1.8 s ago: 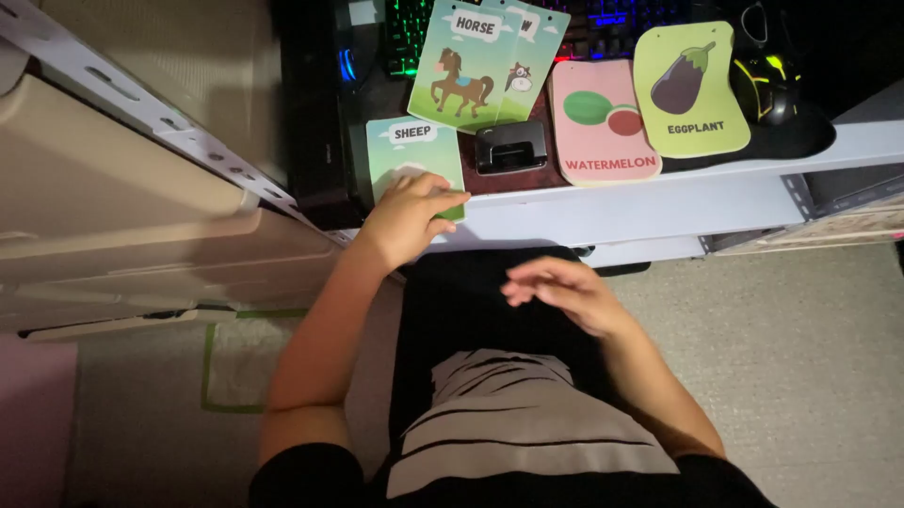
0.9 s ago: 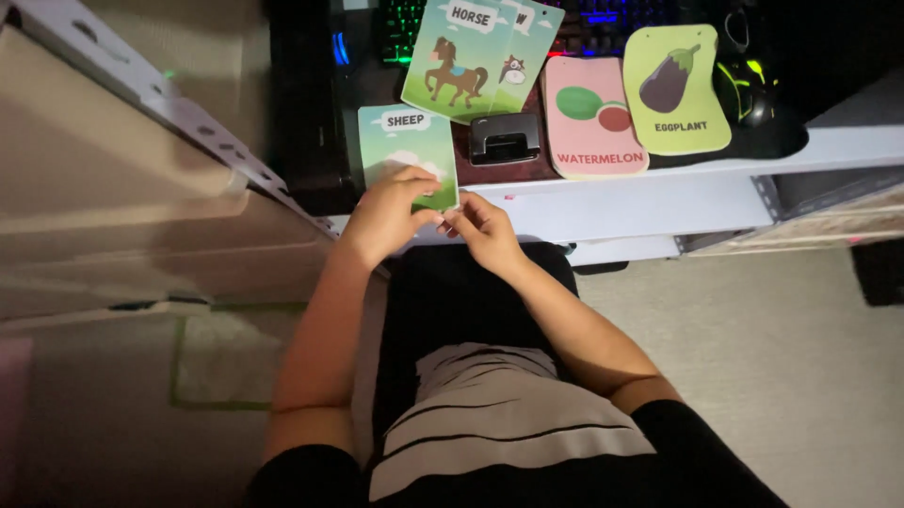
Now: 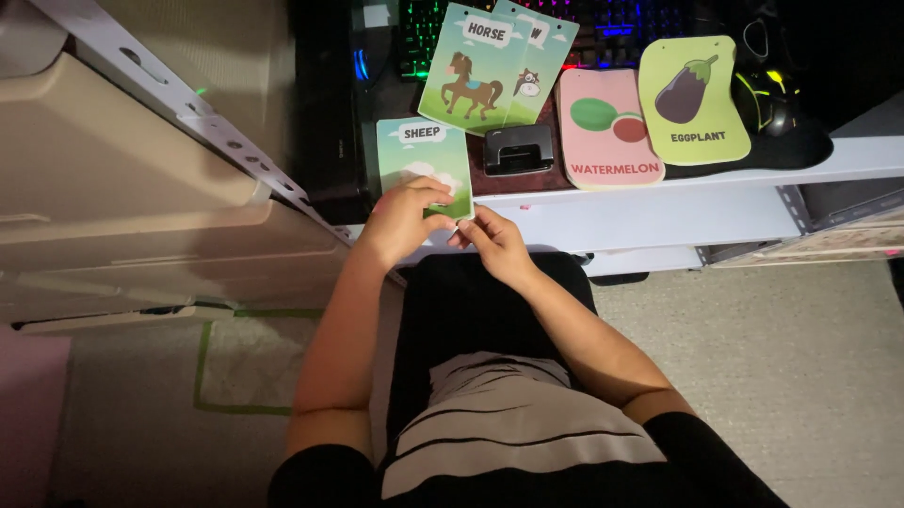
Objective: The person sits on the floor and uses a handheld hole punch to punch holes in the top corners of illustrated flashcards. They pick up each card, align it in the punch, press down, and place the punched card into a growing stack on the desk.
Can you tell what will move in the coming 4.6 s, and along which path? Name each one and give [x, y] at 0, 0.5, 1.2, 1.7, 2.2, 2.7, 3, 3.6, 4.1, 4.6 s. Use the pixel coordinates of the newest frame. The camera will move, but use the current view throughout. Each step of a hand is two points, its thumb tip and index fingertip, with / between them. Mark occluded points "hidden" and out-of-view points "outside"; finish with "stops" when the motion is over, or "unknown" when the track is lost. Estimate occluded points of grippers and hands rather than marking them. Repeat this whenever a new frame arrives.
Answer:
sheep flashcard: [425, 171] [422, 171] [423, 169] [423, 170] [463, 242] [518, 257] [523, 281] [521, 273] [540, 289] [536, 307]
left hand: [451, 224]/[449, 203] [452, 228]/[451, 203] [454, 225]/[453, 202] [449, 206]/[445, 200] [516, 294]/[503, 281] [471, 252]/[468, 242] [484, 251]/[480, 249] [493, 255]/[492, 255] [520, 268]/[508, 236] [521, 263]/[525, 249]
right hand: [462, 222]/[453, 219] [462, 224]/[461, 206] [461, 221]/[476, 206] [460, 225]/[472, 209] [496, 248]/[487, 242] [582, 231]/[558, 233] [612, 254]/[545, 237] [567, 319]/[532, 235] [520, 294]/[532, 254] [543, 277]/[532, 260]

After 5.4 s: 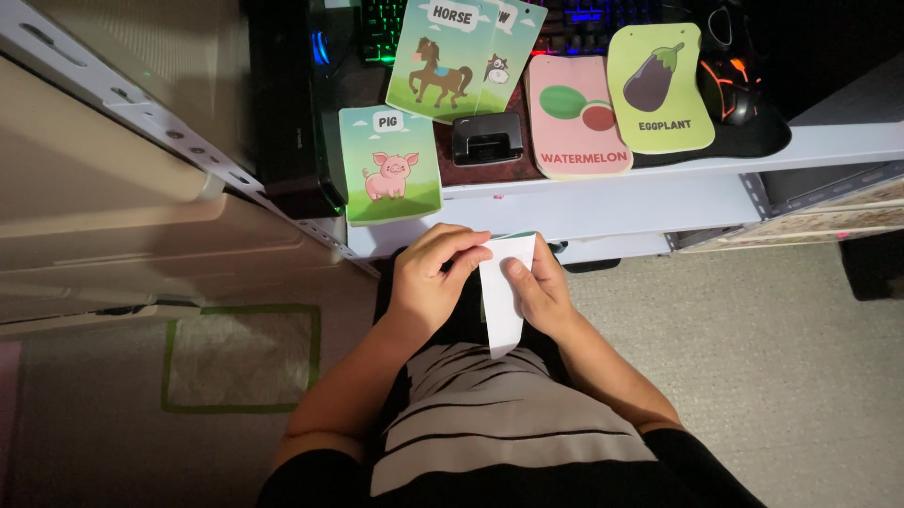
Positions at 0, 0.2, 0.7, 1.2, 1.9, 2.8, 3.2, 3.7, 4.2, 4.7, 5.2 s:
sheep flashcard: [504, 288] [505, 288] [504, 289] [485, 252] [492, 231] [494, 219] [497, 212] [495, 210] stops
left hand: [485, 245]/[487, 231] [485, 243]/[488, 234] [488, 246]/[489, 242] [468, 221]/[465, 212] [471, 208]/[455, 185] [487, 232]/[454, 190] [487, 273]/[495, 224] [487, 266]/[492, 217] [428, 232]/[463, 177] [425, 218]/[455, 175] [433, 212]/[451, 173]
right hand: [512, 252]/[501, 251] [510, 249]/[499, 252] [516, 237]/[507, 246] [465, 299]/[510, 200] [519, 224]/[536, 199] [534, 201]/[530, 185] [537, 190]/[533, 169] [529, 198]/[523, 179] [534, 200]/[529, 182] [531, 195]/[522, 176] [526, 195]/[519, 174]

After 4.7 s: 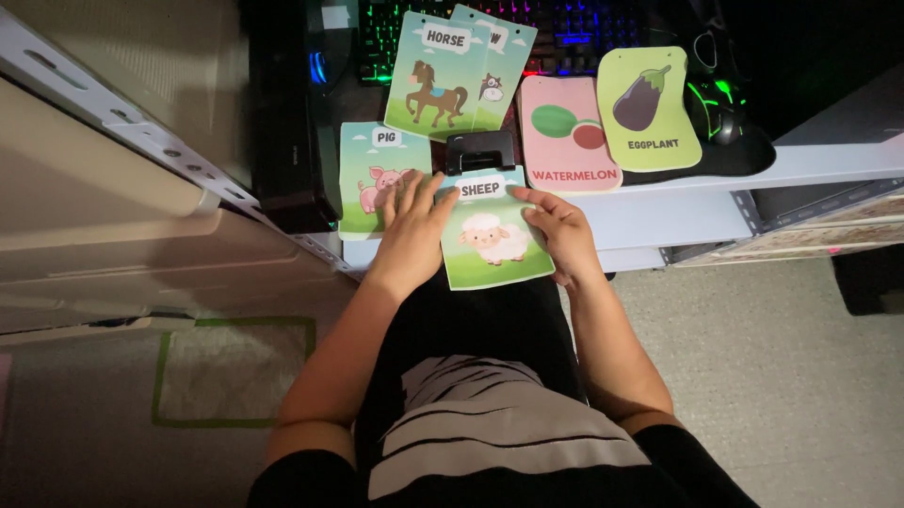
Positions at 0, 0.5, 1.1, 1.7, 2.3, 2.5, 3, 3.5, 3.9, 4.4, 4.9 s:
left hand: [424, 235]/[454, 194] [432, 230]/[450, 192] [428, 222]/[451, 197] [428, 219]/[456, 196] [414, 208]/[445, 177] [438, 179]/[458, 142] [470, 171]/[478, 128] [469, 171]/[476, 128] [470, 168]/[475, 129] [501, 111]/[503, 99] [501, 109]/[506, 92]

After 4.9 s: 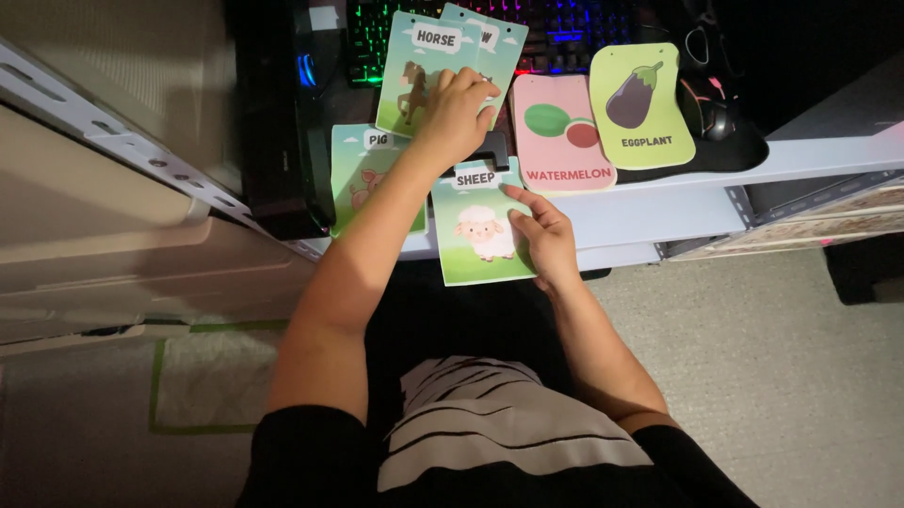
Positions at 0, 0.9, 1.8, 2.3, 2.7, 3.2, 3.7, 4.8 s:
sheep flashcard: [483, 222] [483, 219] [492, 250] [441, 72] [453, 86] stops
pig flashcard: [376, 179] [376, 179] [376, 179] [376, 179] [385, 180] [394, 182] [393, 181] [493, 261]
left hand: [492, 110]/[496, 92] [461, 123]/[495, 93] [437, 227]/[407, 173] [405, 69]/[361, 16] [417, 244]/[436, 206] [421, 242]/[434, 206] [424, 239]/[425, 206] [500, 329]/[495, 327]
right hand: [513, 212]/[505, 189] [514, 213]/[506, 189] [526, 258]/[523, 224] [552, 275]/[545, 249] [495, 267]/[487, 253] [430, 232]/[427, 216] [433, 232]/[426, 217] [555, 288]/[442, 236]

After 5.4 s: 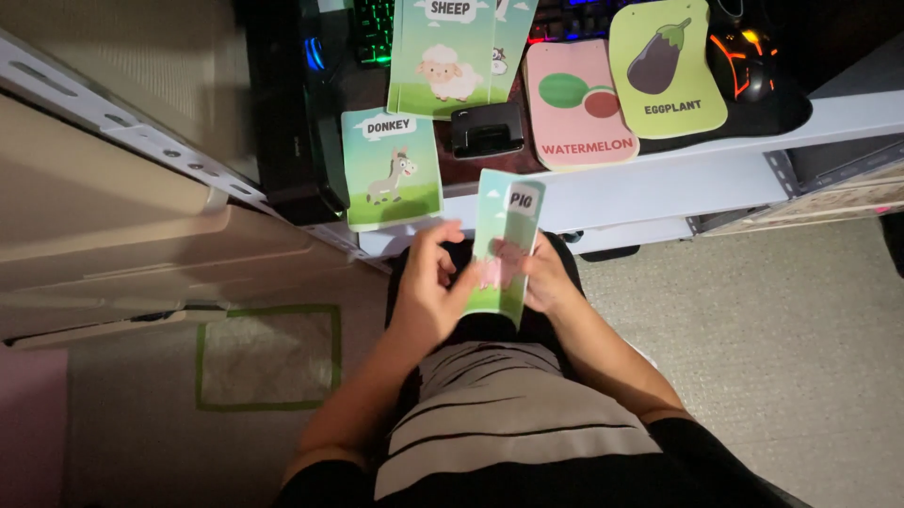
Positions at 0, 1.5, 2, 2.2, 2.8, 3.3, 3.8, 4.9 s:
pig flashcard: [506, 248] [499, 281] [497, 282] [496, 283] [495, 289] [477, 253] [487, 229] [493, 203]
left hand: [479, 263]/[455, 228] [485, 243]/[485, 225] [477, 245]/[479, 231] [475, 245]/[479, 231] [467, 241]/[474, 228] [448, 216]/[456, 206] [446, 204]/[422, 169] [451, 172]/[449, 158]
right hand: [519, 265]/[501, 237] [497, 251]/[491, 242] [491, 254]/[488, 247] [484, 257]/[484, 247] [506, 231]/[506, 235] [470, 295]/[506, 202] [511, 226]/[506, 214] [539, 206]/[538, 178]

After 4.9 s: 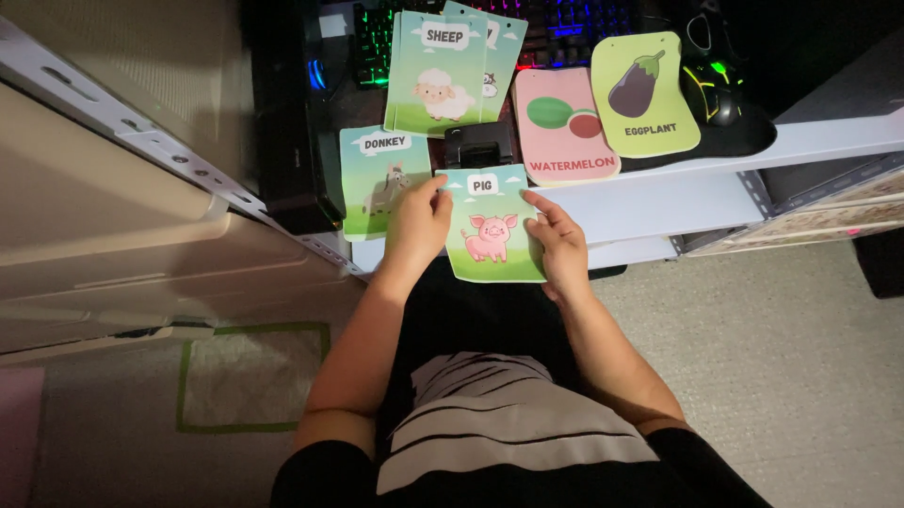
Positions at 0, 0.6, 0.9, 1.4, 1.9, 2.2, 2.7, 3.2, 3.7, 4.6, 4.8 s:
left hand: [450, 195]/[448, 181] [450, 193]/[448, 183] [452, 193]/[450, 183] [448, 189]/[448, 180] [443, 178]/[442, 167] [445, 185]/[447, 176] [451, 178]/[448, 165] [447, 169]/[440, 136] [463, 172]/[468, 127] stops
right hand: [534, 228]/[533, 201] [532, 221]/[528, 196] [532, 221]/[527, 196] [533, 214]/[526, 189] [531, 196]/[526, 173] [532, 203]/[524, 184] [529, 196]/[525, 172] [515, 227]/[510, 210] [517, 227]/[512, 204] stops

